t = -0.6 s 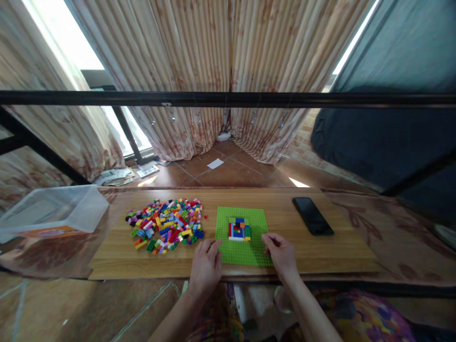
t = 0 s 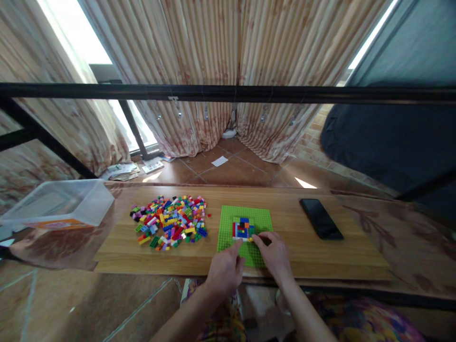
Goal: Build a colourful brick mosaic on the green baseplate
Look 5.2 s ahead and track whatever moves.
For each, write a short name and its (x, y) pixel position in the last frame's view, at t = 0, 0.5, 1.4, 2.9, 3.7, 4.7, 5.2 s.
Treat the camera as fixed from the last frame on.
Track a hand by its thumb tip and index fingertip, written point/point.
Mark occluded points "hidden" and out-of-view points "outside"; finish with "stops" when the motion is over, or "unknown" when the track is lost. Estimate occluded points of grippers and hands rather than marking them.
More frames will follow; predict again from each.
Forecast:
left hand: (242, 259)/(244, 240) (252, 258)/(250, 241) (195, 248)/(196, 239) (237, 231)/(241, 229) (241, 228)/(245, 225) (242, 229)/(240, 224) (241, 228)/(239, 223)
right hand: (254, 235)/(257, 239) (254, 235)/(256, 240) (257, 240)/(262, 231) stops

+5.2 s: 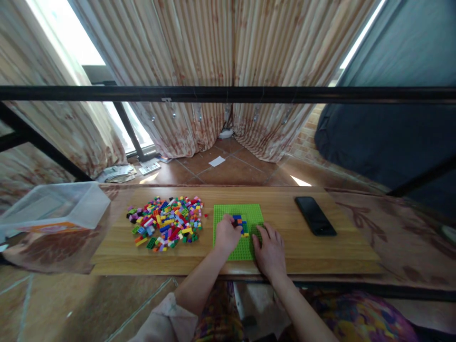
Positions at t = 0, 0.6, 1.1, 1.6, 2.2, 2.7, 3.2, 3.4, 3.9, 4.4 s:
yellow brick: hidden hidden hidden (200, 236) (201, 245) (190, 245) (188, 252) (184, 246) (180, 240) (178, 239)
left hand: (238, 226)/(235, 222) (199, 245)/(202, 243) (184, 234)/(186, 232) (200, 239)/(202, 243) (203, 249)/(205, 252) (193, 247)/(195, 253) (196, 253)/(197, 261) (190, 248)/(191, 255) (184, 242)/(186, 242) (182, 243)/(184, 240)
right hand: (256, 235)/(257, 227) (256, 237)/(258, 228) (256, 237)/(258, 228) (247, 238)/(244, 231) (204, 249)/(202, 249) (199, 248)/(197, 249) (197, 255)/(193, 256) (199, 247)/(196, 247) (193, 233)/(190, 232) (191, 231)/(191, 229)

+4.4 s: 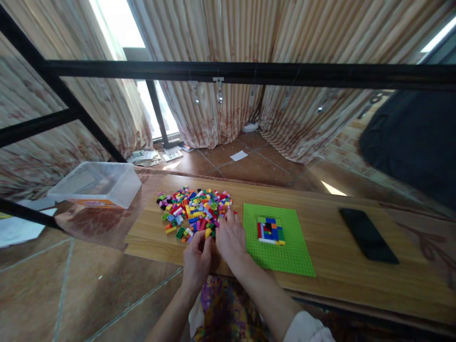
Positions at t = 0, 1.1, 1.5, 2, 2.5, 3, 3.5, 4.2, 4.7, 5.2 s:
yellow brick: (208, 233) hidden hidden hidden hidden hidden (220, 234) (219, 229) (223, 230) (224, 232)
magenta brick: hidden (251, 253) (275, 249) (277, 239) stops
left hand: (213, 238)/(213, 235) (248, 254)/(251, 250) (272, 249)/(275, 249) (274, 240)/(272, 241) (271, 240)/(270, 242) (251, 248)/(254, 239) (215, 245)/(217, 236) (219, 231)/(218, 231) (225, 232)/(221, 229) (222, 234)/(222, 230)
right hand: (220, 226)/(219, 224) (257, 255)/(252, 256) (283, 252)/(278, 251) (288, 239)/(285, 237) (277, 236)/(281, 235) (289, 235)/(284, 236) (306, 241)/(303, 238) stops

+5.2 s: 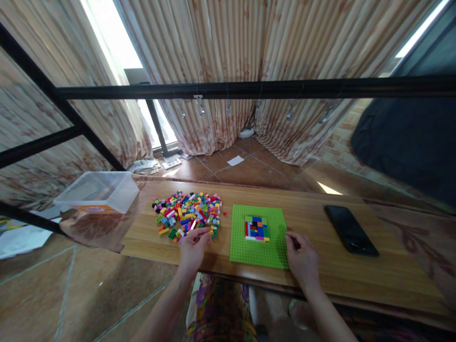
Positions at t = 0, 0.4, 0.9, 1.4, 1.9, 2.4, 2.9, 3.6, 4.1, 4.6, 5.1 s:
yellow brick: (212, 232) (215, 233) (235, 240) (252, 237) stops
left hand: (210, 233)/(210, 230) (216, 236)/(215, 233) (231, 242)/(239, 239) (249, 239)/(255, 231) (247, 238)/(251, 223) (249, 239)/(255, 237) (248, 241)/(253, 234) (254, 240)/(260, 243) (204, 249)/(209, 244) (206, 244)/(209, 240) (208, 240)/(213, 236)

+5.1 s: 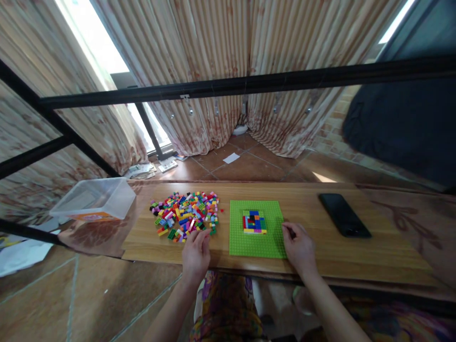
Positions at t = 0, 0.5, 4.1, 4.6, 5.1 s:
left hand: (207, 237)/(212, 233) (241, 224)/(246, 225) (253, 219)/(256, 224) (254, 220)/(255, 226) (252, 223)/(255, 221)

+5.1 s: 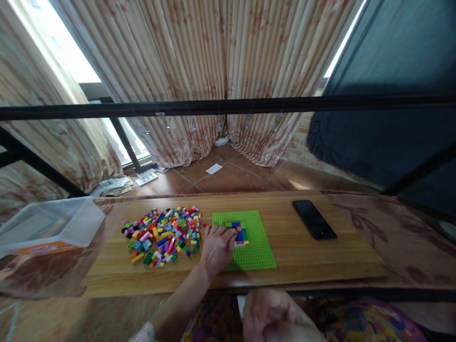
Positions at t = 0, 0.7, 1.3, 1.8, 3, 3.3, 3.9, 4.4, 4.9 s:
left hand: (234, 237)/(237, 234) (190, 259)/(194, 252) (235, 244)/(237, 231) (237, 244)/(238, 233) (186, 251)/(190, 246) (185, 253)/(190, 244) (209, 242)/(213, 232) (229, 236)/(234, 222) (229, 235)/(235, 220)

